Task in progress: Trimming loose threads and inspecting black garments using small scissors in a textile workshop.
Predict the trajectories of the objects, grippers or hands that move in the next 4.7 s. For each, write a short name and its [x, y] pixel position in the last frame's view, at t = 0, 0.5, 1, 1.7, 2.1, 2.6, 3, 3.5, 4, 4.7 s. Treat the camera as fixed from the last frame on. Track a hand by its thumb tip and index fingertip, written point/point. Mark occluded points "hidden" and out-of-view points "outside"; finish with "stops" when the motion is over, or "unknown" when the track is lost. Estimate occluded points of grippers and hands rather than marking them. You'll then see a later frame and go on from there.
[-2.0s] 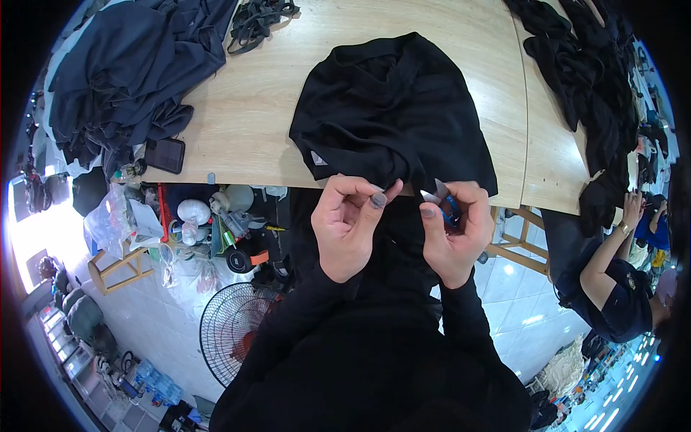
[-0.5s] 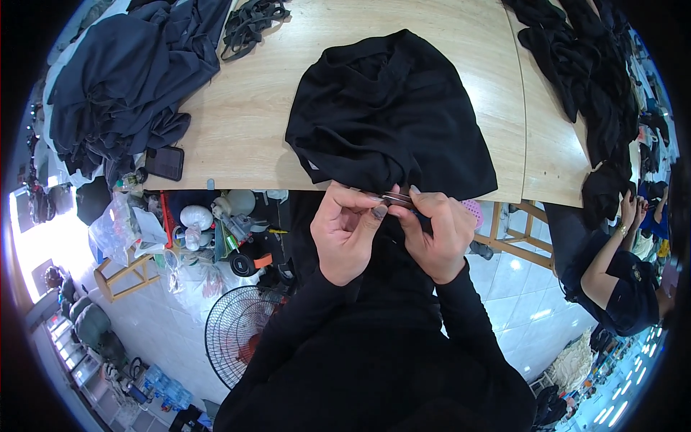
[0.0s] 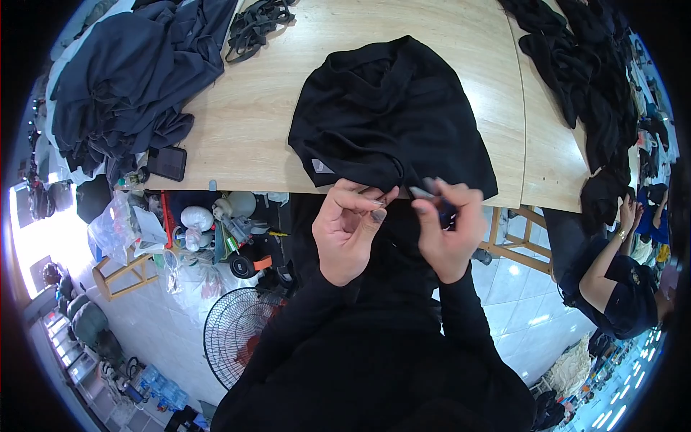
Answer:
blue-handled thread snips: [439, 203] [434, 214] [497, 207] [452, 195] [433, 195] [431, 193] [426, 214] [424, 210] [422, 209] [447, 203]
left hand: [384, 209]/[377, 204] [391, 203]/[389, 190] [372, 185]/[363, 163] [378, 189]/[368, 172] [386, 192]/[379, 173] [388, 192]/[372, 172] [388, 195]/[368, 171] [386, 201]/[365, 173] unknown
right hand: [409, 202]/[437, 187] [402, 201]/[404, 200] [475, 186]/[478, 172] [429, 180]/[429, 185] [407, 185]/[406, 181] [408, 191]/[415, 181] [401, 212]/[419, 205] [399, 206]/[416, 204] [399, 205]/[416, 205] [425, 189]/[430, 190]

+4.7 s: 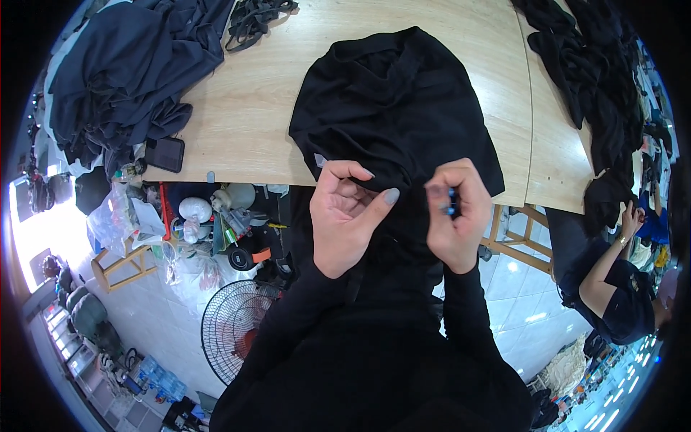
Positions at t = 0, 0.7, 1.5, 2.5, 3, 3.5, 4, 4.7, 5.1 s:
black shorts: [393, 107] [393, 107] [391, 108] [382, 108] [370, 114] [353, 74] [371, 60] [361, 66] [368, 67]
blue-handled thread snips: [452, 201] [421, 195] [489, 189] [445, 186] [472, 181] [452, 134] [486, 183] [458, 183] [466, 183]
left hand: [393, 195]/[367, 172] [382, 189]/[357, 171] [330, 204]/[321, 191] [291, 190]/[287, 174] [269, 201]/[278, 193] [309, 96]/[307, 73] [368, 166]/[362, 147] [434, 138]/[432, 129] [311, 241]/[305, 238]
right hand: [430, 185]/[436, 186] [398, 192]/[423, 184] [468, 172]/[474, 165] [430, 179]/[429, 171] [457, 166]/[455, 162] [448, 134]/[444, 111] [475, 174]/[484, 156] [453, 183]/[452, 171] [455, 180]/[453, 172]

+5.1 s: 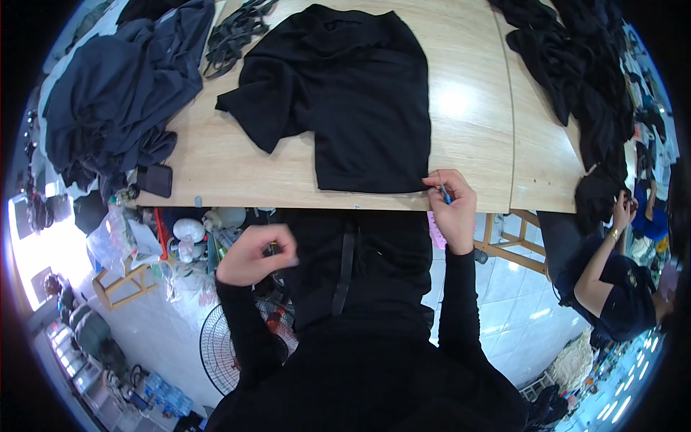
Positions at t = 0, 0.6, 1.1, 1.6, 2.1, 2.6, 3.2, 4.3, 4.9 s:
black shorts: [337, 86] [331, 89] [331, 89] [331, 89] [331, 89] [331, 89] [331, 89] [333, 112] [327, 115]
blue-handled thread snips: [445, 193] hidden hidden hidden hidden [453, 180] [487, 207] [463, 188] [405, 218]
left hand: [293, 260]/[287, 259] [301, 323]/[290, 322] [410, 361]/[428, 362] [418, 326]/[436, 323] [401, 308]/[413, 309] [296, 202]/[289, 197] [309, 197]/[304, 181] [314, 171]/[323, 152] [344, 193]/[336, 165]
right hand: [435, 191]/[431, 184] [437, 179]/[433, 172] [449, 176]/[446, 169] [441, 180]/[438, 173] [446, 181]/[442, 176] [431, 169]/[430, 157] [471, 192]/[480, 177] [444, 175]/[440, 161] [383, 200]/[389, 203]

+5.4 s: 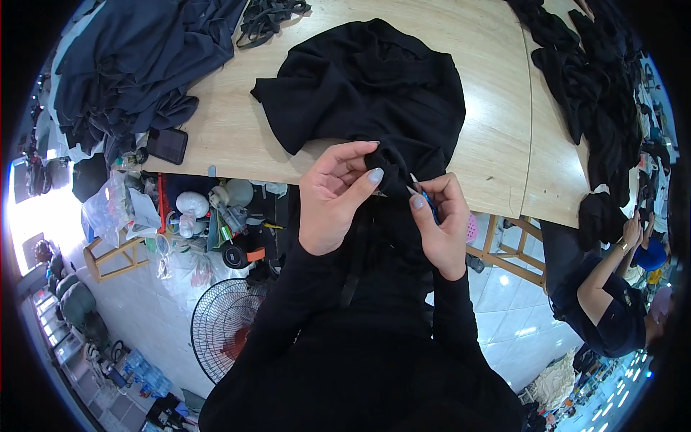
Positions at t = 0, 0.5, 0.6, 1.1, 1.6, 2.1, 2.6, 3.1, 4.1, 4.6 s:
blue-handled thread snips: [426, 199] [416, 196] [416, 196] [413, 194] [413, 192] [439, 188] [451, 198] [474, 193] [468, 184] [421, 200]
left hand: [378, 175]/[372, 143] [381, 180]/[372, 146] [381, 182]/[372, 146] [382, 182]/[369, 144] [381, 181]/[369, 144] [375, 175]/[367, 145] [377, 178]/[376, 153] [378, 183]/[365, 145] [378, 189]/[375, 161] [378, 189]/[373, 163]
right hand: [410, 195]/[421, 193] [397, 191]/[411, 191] [397, 189]/[411, 190] [393, 191]/[409, 188] [394, 185]/[407, 187] [403, 183]/[411, 162] [426, 180]/[428, 185] [459, 177]/[460, 180] [443, 171]/[435, 170] [396, 199]/[416, 188]

